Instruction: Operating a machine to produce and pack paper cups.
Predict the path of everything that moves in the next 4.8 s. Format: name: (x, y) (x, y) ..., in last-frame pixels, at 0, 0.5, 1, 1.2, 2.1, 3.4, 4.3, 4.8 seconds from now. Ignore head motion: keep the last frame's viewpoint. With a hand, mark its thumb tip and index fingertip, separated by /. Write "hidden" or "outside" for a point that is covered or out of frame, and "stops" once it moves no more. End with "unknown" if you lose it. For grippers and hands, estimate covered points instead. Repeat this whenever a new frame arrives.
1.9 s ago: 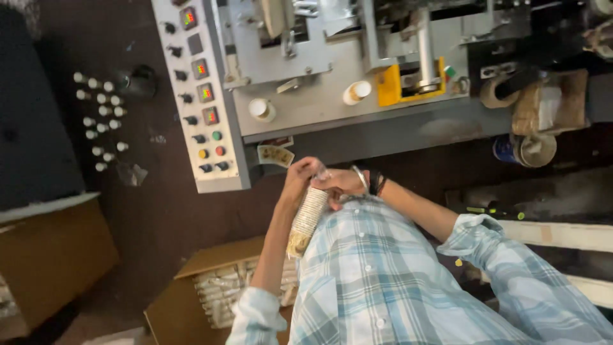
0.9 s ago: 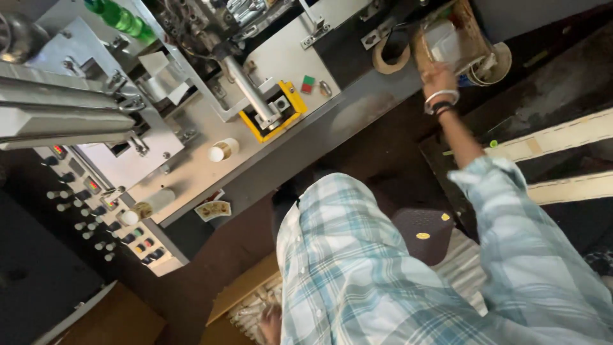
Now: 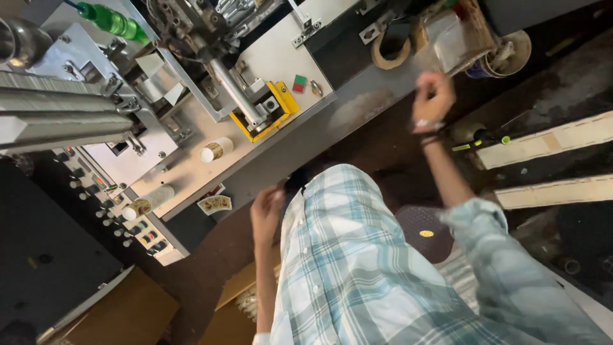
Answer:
short stack of printed paper cups: (216, 149) (216, 149) (216, 149) (216, 149) (216, 149) (216, 149) (180, 214) (172, 217)
tall stack of printed paper cups: hidden hidden hidden hidden outside (193, 168) (152, 198) (147, 183)
clear plastic sleeve: hidden (294, 154) (277, 172) (263, 180) (249, 214) (186, 250) (190, 249) (188, 253)
left hand: (278, 196)/(276, 187) (282, 145)/(289, 142) (267, 167)/(271, 169) (236, 174)/(239, 168) (227, 199)/(232, 198) (168, 234)/(188, 218) (159, 222)/(178, 212) (154, 228)/(169, 217)
right hand: (422, 78)/(422, 80) (313, 173)/(304, 166) (270, 152)/(276, 152) (284, 171)/(289, 173) outside (181, 183)/(185, 156) (139, 226)/(141, 197) (149, 205)/(152, 177)

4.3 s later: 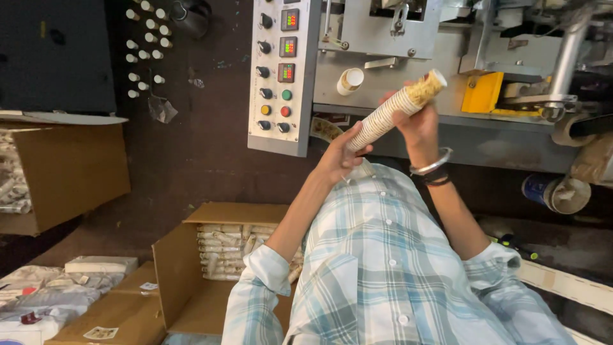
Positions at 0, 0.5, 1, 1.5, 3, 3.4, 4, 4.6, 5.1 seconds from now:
short stack of printed paper cups: (369, 132) (342, 127) (331, 136) (359, 121) (468, 84) stops
tall stack of printed paper cups: (410, 100) (411, 83) (368, 79) (368, 81) (368, 81) (368, 81) (368, 81) (368, 81) (385, 80)
clear plastic sleeve: (352, 171) (339, 173) (325, 175) (337, 173) (356, 146) (373, 147) (374, 147) (364, 177) (364, 110)
left hand: (356, 124)/(368, 129) (334, 125)/(343, 126) (320, 131)/(334, 133) (341, 126)/(352, 126) (362, 152)/(358, 125) (368, 145)/(369, 142) (364, 131)/(368, 135) (365, 166)/(365, 168) (363, 98)/(370, 95)
right hand: (393, 116)/(401, 91) (379, 103)/(398, 80) (358, 94)/(375, 71) (374, 110)/(384, 87) (415, 118)/(431, 108) (390, 127)/(386, 133) (389, 128)/(384, 133) (373, 170)/(381, 172) (397, 63)/(397, 62)

